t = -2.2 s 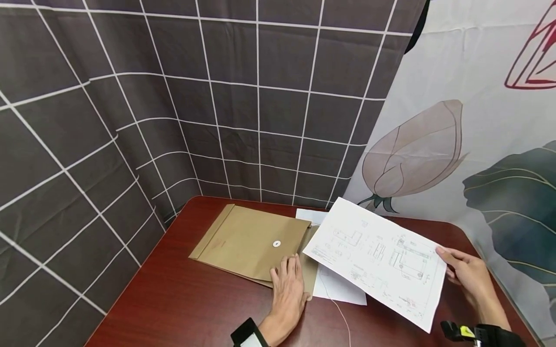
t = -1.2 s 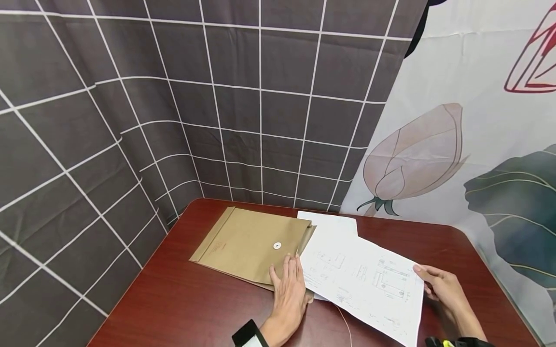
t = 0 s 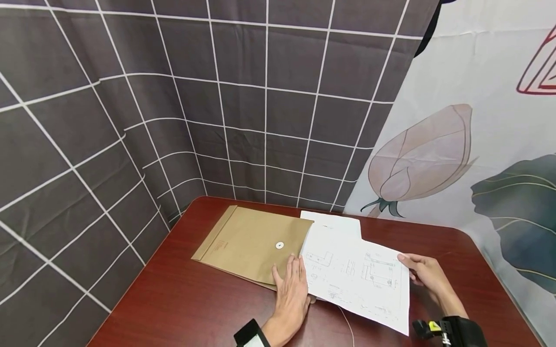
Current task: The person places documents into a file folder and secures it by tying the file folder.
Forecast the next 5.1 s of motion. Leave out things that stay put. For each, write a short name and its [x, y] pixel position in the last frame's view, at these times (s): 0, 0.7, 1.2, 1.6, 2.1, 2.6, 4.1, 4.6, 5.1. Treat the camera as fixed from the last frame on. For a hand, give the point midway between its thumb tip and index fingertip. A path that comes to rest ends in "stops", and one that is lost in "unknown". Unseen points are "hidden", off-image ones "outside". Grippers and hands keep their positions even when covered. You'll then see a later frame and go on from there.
white sheet with several technical drawings: [350, 274] [343, 266] [338, 261] [334, 258] [329, 257] [326, 256] [319, 259] stops
right hand: [403, 256] [389, 244] [383, 239] [376, 238] [365, 234] [357, 233] [336, 230] [331, 230] [327, 231]

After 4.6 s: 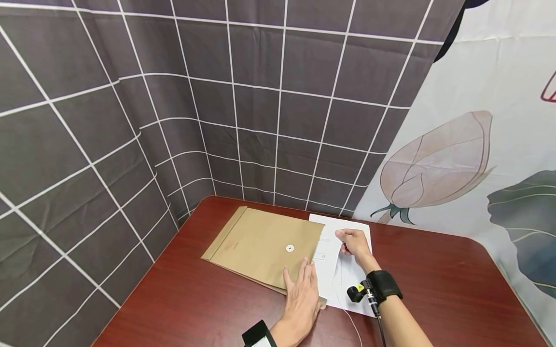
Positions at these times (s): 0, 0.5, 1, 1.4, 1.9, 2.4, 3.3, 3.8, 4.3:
left hand: [320, 283] [322, 283] [323, 284] [324, 284] [323, 283] [318, 278] [320, 267] [313, 224] [314, 225]
right hand: [341, 234] [336, 236] [333, 237] [327, 238] [325, 240] [335, 240] [384, 248] [386, 252] [376, 261]

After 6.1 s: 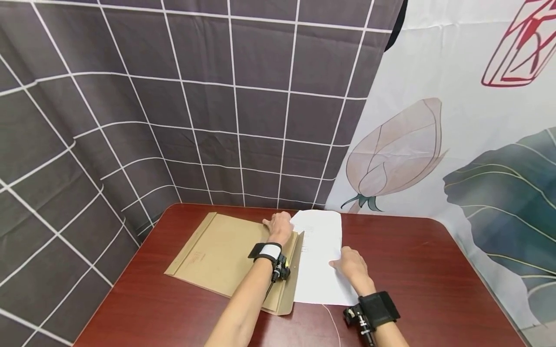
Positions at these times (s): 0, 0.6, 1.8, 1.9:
white sheet with an L-shaped drawing: [317, 255] [333, 232] [352, 193] [350, 195]
left hand: [294, 226] [311, 199] [307, 180] [303, 182]
right hand: [342, 260] [363, 256] [406, 224] [409, 221]

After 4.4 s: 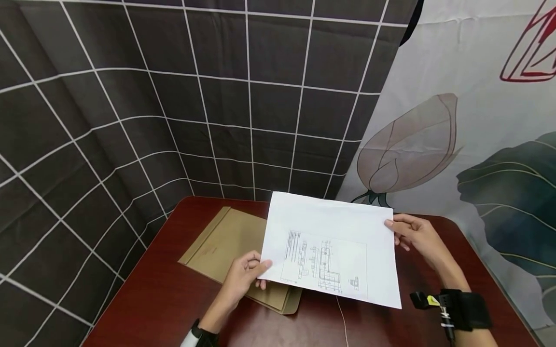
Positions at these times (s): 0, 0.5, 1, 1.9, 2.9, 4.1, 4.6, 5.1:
white sheet with an L-shaped drawing: [330, 248] [328, 261] [329, 267] [343, 258] [356, 257] [359, 274] [348, 279] [342, 283]
left hand: [271, 267] [269, 281] [271, 287] [267, 276] [298, 306] [290, 283] stops
right hand: [392, 223] [385, 230] [384, 233] [406, 231] [426, 238] [425, 263] [407, 269] [400, 272]

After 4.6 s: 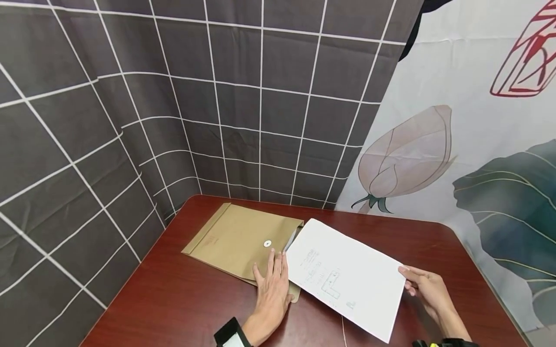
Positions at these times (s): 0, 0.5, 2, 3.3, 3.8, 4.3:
white sheet with an L-shaped drawing: [347, 276] [342, 279] [322, 262] [313, 258] stops
right hand: [403, 268] [397, 271] [366, 242] [347, 236] [342, 235] [336, 234]

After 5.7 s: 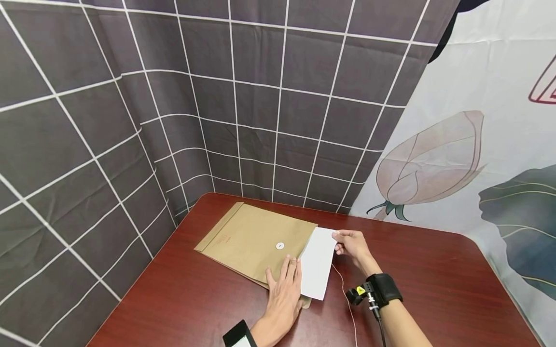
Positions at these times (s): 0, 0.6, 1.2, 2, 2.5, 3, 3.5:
white sheet with an L-shaped drawing: [317, 262] [314, 263] [312, 262] [306, 254] [304, 256] [302, 257] hidden
right hand: [336, 236] [333, 236] [328, 238] [317, 240] [314, 240] stops

